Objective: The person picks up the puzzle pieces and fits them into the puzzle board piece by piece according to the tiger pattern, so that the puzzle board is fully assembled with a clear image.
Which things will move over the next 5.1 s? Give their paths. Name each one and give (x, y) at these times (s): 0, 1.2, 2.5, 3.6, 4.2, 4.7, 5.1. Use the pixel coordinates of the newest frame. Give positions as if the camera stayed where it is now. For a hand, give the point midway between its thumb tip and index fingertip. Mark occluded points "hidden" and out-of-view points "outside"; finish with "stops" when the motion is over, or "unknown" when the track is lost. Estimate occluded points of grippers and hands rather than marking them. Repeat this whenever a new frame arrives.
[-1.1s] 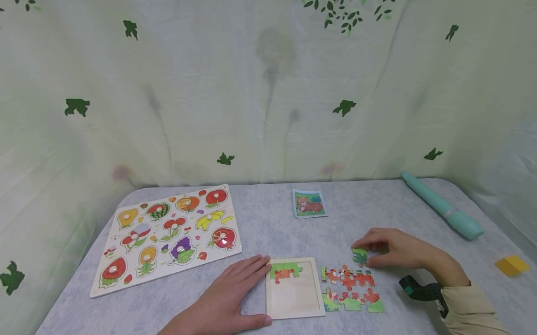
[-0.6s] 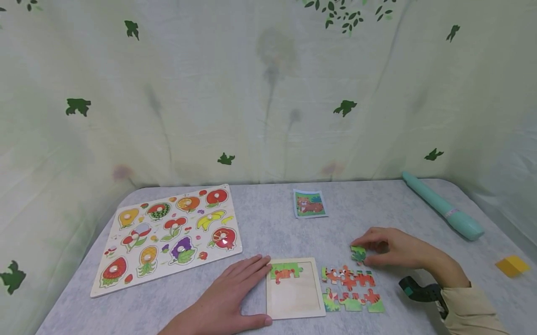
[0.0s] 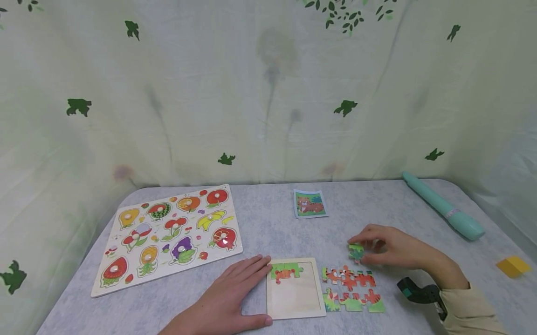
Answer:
green foliage puzzle piece: (356, 251) (344, 253) (322, 263) (308, 270) stops
right hand: (345, 252) (334, 253) (312, 264) (301, 271) (298, 273) stops

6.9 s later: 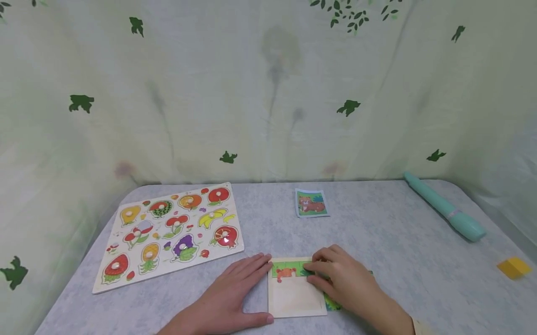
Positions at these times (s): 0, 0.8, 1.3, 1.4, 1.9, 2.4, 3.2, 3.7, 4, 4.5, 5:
tiger cheek puzzle piece with green edge: hidden hidden (332, 274) (332, 274) (332, 274) (332, 274) (331, 273) (331, 272) (330, 273) (325, 269) (316, 270)
right hand: (297, 274) (299, 272) (311, 271) (312, 271) (321, 274) (320, 274) (320, 274) (320, 274) (319, 274) (315, 270) (307, 270)

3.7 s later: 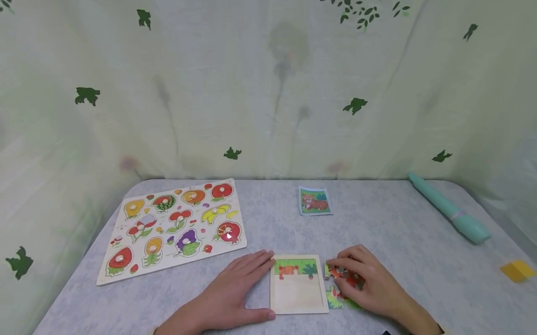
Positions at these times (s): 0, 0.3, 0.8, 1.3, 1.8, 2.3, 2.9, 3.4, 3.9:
tiger cheek puzzle piece with green edge: (333, 271) (333, 271) (328, 267) (319, 268) (311, 270) (304, 272) (291, 274) (287, 282) (286, 281)
right hand: (322, 272) (321, 272) (318, 268) (309, 268) (301, 268) (294, 271) (283, 274) (278, 280) (278, 279)

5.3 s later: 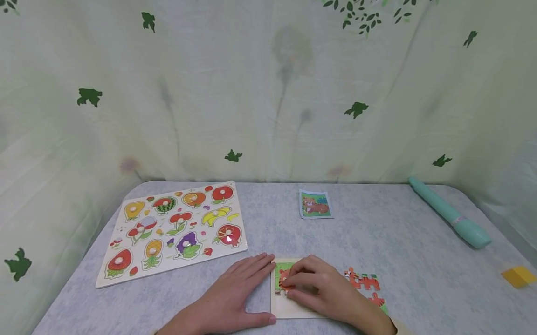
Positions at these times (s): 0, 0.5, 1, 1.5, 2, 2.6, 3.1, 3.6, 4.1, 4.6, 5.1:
right hand: (278, 290) (278, 290) (278, 290) (278, 291) (278, 291) (277, 284) (281, 279) (292, 279) (305, 276) (316, 272) (326, 269)

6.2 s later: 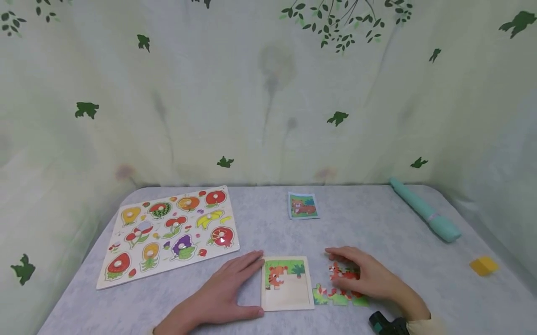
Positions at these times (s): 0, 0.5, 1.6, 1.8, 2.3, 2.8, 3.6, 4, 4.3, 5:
orange tiger face puzzle piece: (337, 273) (337, 273) (337, 274) (338, 274) (338, 274) (337, 272) (335, 270) (335, 270) (336, 269) (326, 266)

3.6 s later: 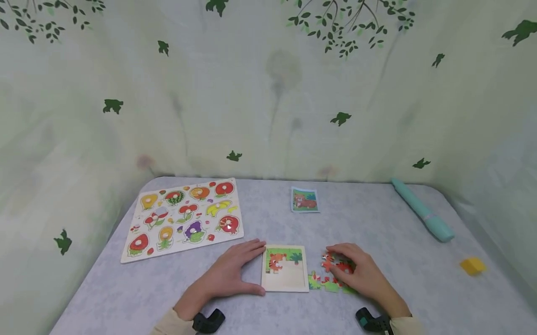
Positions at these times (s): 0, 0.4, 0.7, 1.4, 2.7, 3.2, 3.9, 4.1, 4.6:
orange tiger face puzzle piece: (330, 260) (329, 260) (330, 259) (321, 255) (301, 264) (291, 265) (285, 269) stops
right hand: (318, 258) (319, 258) (320, 255) (313, 252) (294, 262) (284, 265) (277, 271) stops

